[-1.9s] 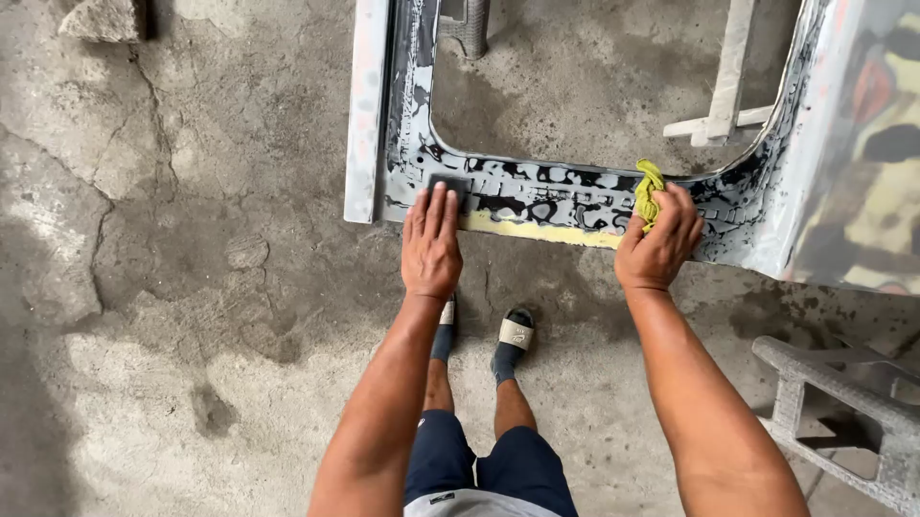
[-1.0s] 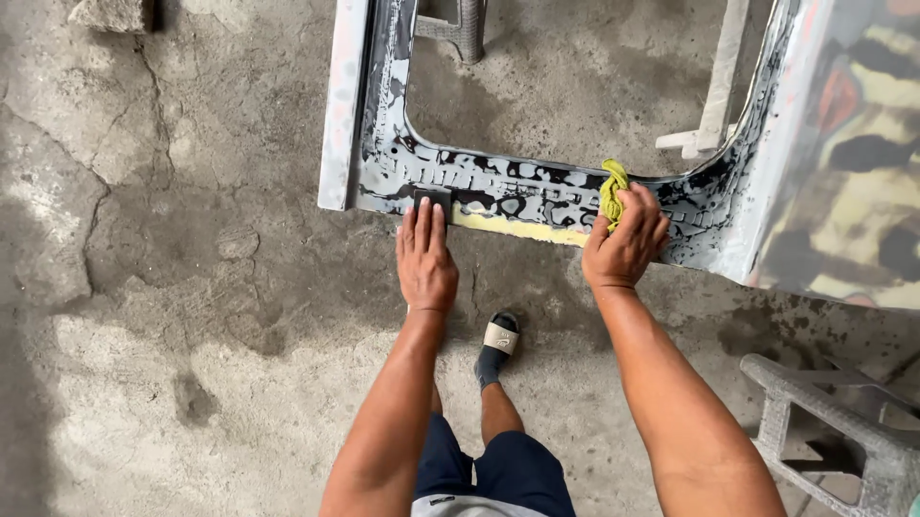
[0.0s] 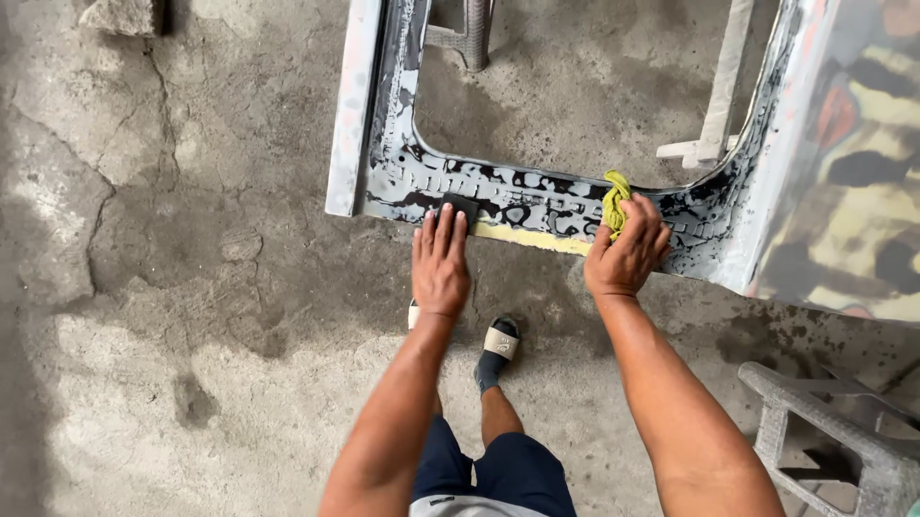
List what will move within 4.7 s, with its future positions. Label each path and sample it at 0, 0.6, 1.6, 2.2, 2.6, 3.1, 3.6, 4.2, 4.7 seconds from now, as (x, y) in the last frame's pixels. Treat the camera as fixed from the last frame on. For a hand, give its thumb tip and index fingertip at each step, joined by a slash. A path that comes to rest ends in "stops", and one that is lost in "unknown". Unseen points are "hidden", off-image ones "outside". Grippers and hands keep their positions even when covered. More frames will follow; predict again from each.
dark sanding block: (459, 210) (521, 230) (627, 253) (643, 260) (649, 266) (657, 253) (691, 271) (604, 236) (616, 240)
yellow rag: (615, 201) (608, 202) (697, 201) (696, 201) (697, 211) (703, 207) (715, 223) (727, 227) (743, 230)
left hand: (453, 252)/(471, 212) (505, 274)/(532, 235) (600, 296)/(635, 264) (604, 295)/(652, 266) (616, 307)/(653, 274) (645, 291)/(668, 256) (675, 305)/(703, 274) (603, 281)/(625, 244) (605, 285)/(622, 243)
right hand: (605, 223)/(624, 200) (600, 227)/(617, 191) (683, 226)/(703, 201) (681, 225)/(702, 201) (680, 237)/(692, 204) (690, 229)/(703, 197) (713, 247)/(720, 213) (722, 240)/(737, 207) (740, 238)/(754, 210)

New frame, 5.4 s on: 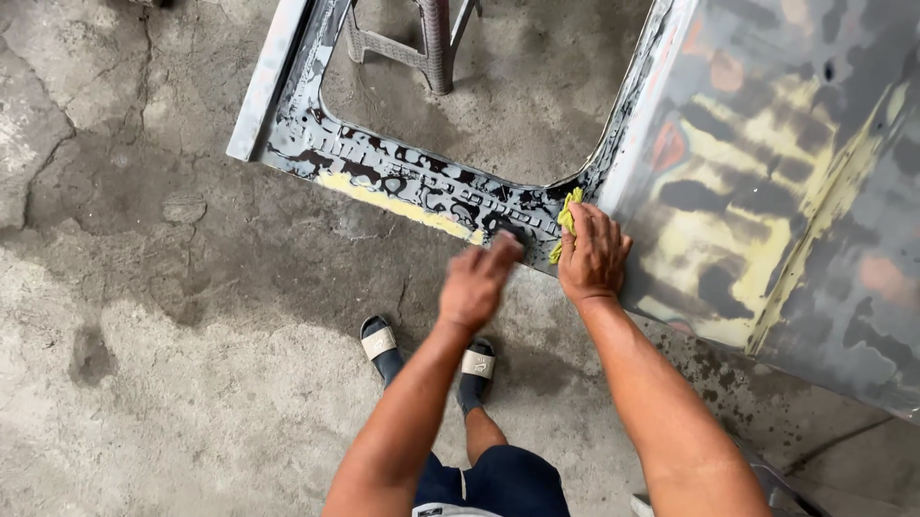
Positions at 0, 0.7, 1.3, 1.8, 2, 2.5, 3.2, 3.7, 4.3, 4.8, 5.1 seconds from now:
dark sanding block: (507, 238) (492, 231) (443, 222) (330, 196) (272, 177) (288, 155) (262, 123) (240, 87) (254, 70) (318, 23) (340, 59)
yellow rag: (568, 220) (556, 215) (530, 216) (377, 207) (331, 143) (328, 92) (308, 153) (316, 84) (368, 5) (326, 114) (345, 88)
left hand: (480, 272)/(518, 247) (457, 255)/(476, 226) (414, 257)/(440, 225) (323, 230)/(332, 190) (277, 214)/(267, 168) (284, 194)/(283, 147) (250, 147)/(260, 110) (223, 111)/(244, 75) (228, 89)/(255, 60) (311, 64)/(322, 12) (344, 57)/(330, 46)
right hand: (565, 228)/(572, 201) (556, 230)/(559, 200) (530, 210)/(540, 198) (376, 206)/(381, 196) (322, 150)/(330, 130) (341, 105)/(337, 75) (324, 173)/(313, 143) (305, 108)/(321, 78) (368, 25)/outside (321, 131)/(334, 110) (341, 104)/(354, 82)

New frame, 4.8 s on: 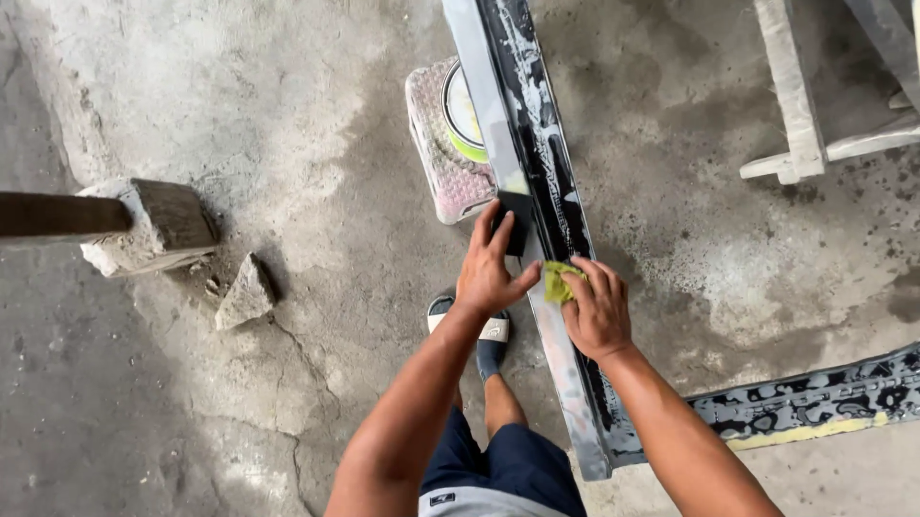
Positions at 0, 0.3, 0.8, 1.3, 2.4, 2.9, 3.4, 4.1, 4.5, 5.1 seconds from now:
dark sanding block: (510, 221) (513, 215) (503, 165) (509, 159) (472, 247) (533, 251) (539, 254) (528, 170) (533, 259) (514, 206)
yellow rag: (561, 281) (557, 244) (554, 242) (555, 242) (477, 180) (569, 264) (579, 264) (570, 247) (543, 189) (546, 192)
left hand: (535, 261)/(511, 211) (518, 212)/(491, 210) (508, 163)/(480, 168) (516, 157)/(489, 170) (470, 245)/(468, 257) (540, 249)/(517, 260) (551, 248)/(529, 257) (531, 167)/(515, 181) (536, 254)/(522, 254) (517, 204)/(491, 194)
right hand: (570, 299)/(566, 272) (564, 261)/(562, 234) (563, 261)/(560, 233) (565, 261)/(560, 234) (487, 183)/(488, 175) (565, 279)/(567, 255) (579, 279)/(576, 255) (572, 267)/(567, 238) (550, 209)/(539, 182) (549, 215)/(545, 178)

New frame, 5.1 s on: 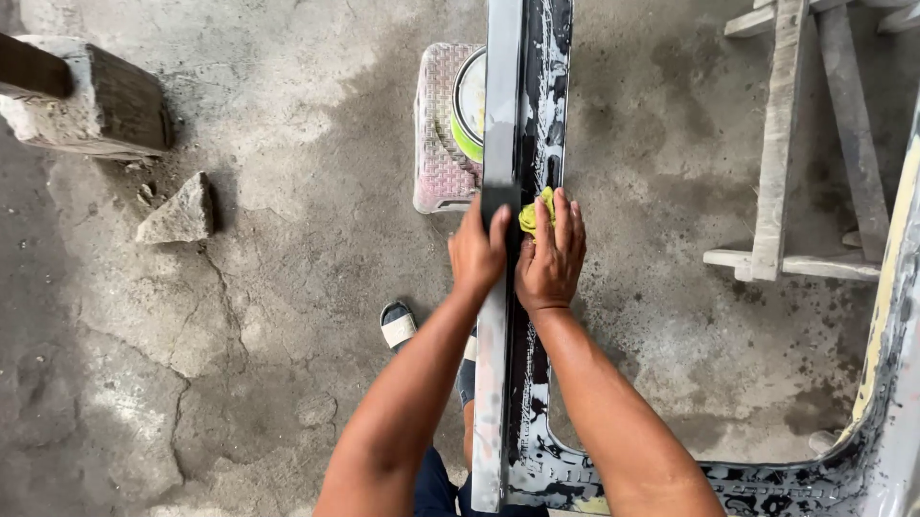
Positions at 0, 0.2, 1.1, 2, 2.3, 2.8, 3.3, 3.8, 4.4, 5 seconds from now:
dark sanding block: (499, 213) (500, 193) (505, 154) (499, 177) (495, 254) (493, 250) (504, 240) (501, 232) (500, 260) (488, 257)
left hand: (503, 212)/(481, 192) (505, 198)/(479, 175) (509, 165)/(485, 150) (509, 173)/(479, 158) (502, 247)/(483, 228) (498, 252)/(480, 231) (508, 244)/(477, 214) (508, 235)/(474, 206) (508, 264)/(476, 235) (493, 253)/(473, 235)

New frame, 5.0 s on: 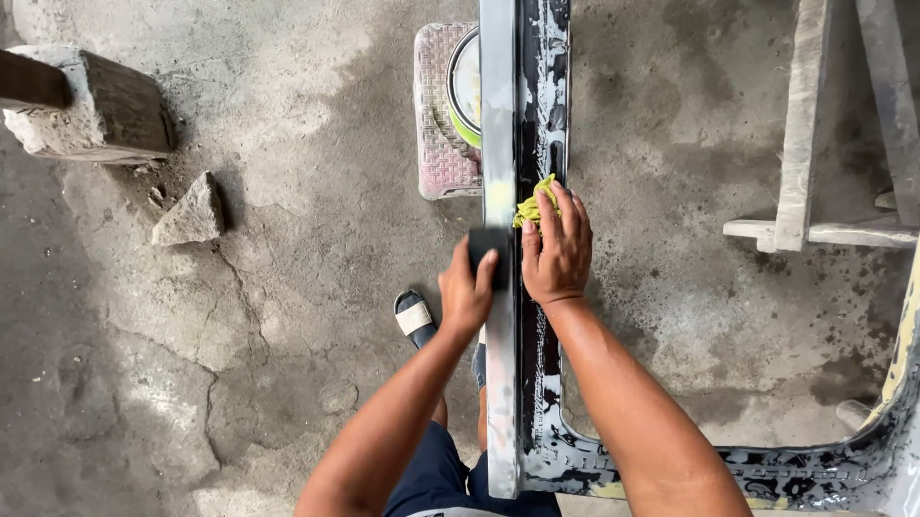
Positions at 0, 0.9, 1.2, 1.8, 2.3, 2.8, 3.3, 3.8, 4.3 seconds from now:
dark sanding block: (489, 254) (503, 226) (498, 158) (495, 319) (471, 345) (476, 360) (512, 358) (525, 306) (545, 151)
yellow rag: (536, 203) (541, 201) (536, 200) (484, 103) (500, 277) (511, 371) (544, 415) (561, 342) (564, 239)
left hand: (493, 250)/(471, 232) (510, 232)/(478, 209) (506, 152)/(472, 141) (499, 321)/(497, 327) (469, 344)/(478, 343) (477, 360)/(481, 364) (516, 360)/(514, 358) (531, 309)/(504, 299) (553, 153)/(503, 145)
right hand: (529, 222)/(542, 190) (530, 224)/(543, 191) (528, 225)/(542, 192) (483, 139)/(482, 92) (505, 306)/(498, 274) (517, 402)/(508, 374) (559, 433)/(542, 417) (557, 366)/(568, 333) (561, 263)/(573, 224)

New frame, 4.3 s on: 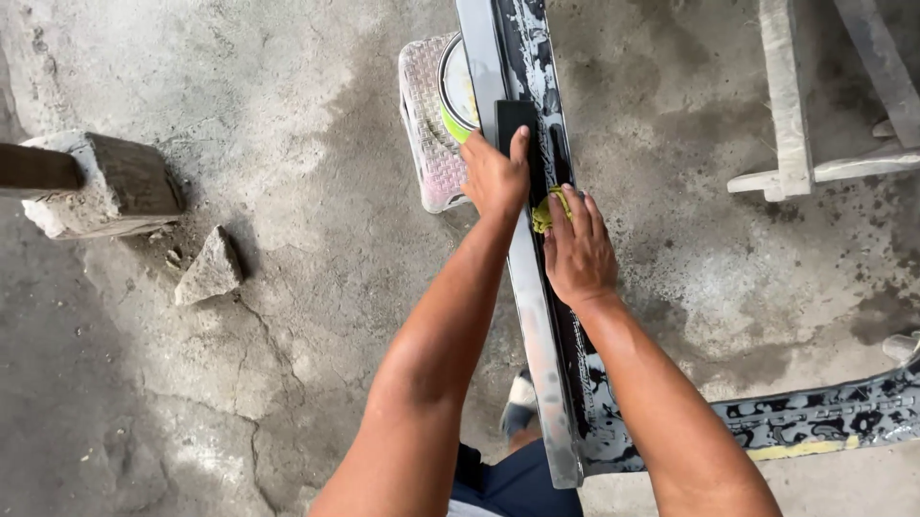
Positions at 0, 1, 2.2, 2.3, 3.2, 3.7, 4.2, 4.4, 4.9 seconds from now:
dark sanding block: (516, 129) (518, 157) (504, 113) (507, 121) (527, 180) (524, 282) (497, 296) (482, 313) (431, 286)
yellow rag: (548, 211) (563, 195) (565, 196) (564, 194) (567, 192) (533, 122) (534, 268) (550, 337) (525, 236)
left hand: (524, 129)/(475, 131) (531, 150)/(490, 146) (522, 113)/(489, 128) (524, 118)/(492, 130) (538, 175)/(501, 178) (535, 280)/(523, 276) (500, 288)/(503, 285) (487, 306)/(490, 306) (437, 276)/(435, 280)
right hand: (549, 235)/(553, 194) (563, 216)/(566, 182) (565, 220)/(566, 181) (565, 220)/(568, 181) (565, 212)/(568, 181) (540, 139)/(540, 112) (535, 295)/(534, 260) (549, 365)/(547, 333) (526, 257)/(523, 226)

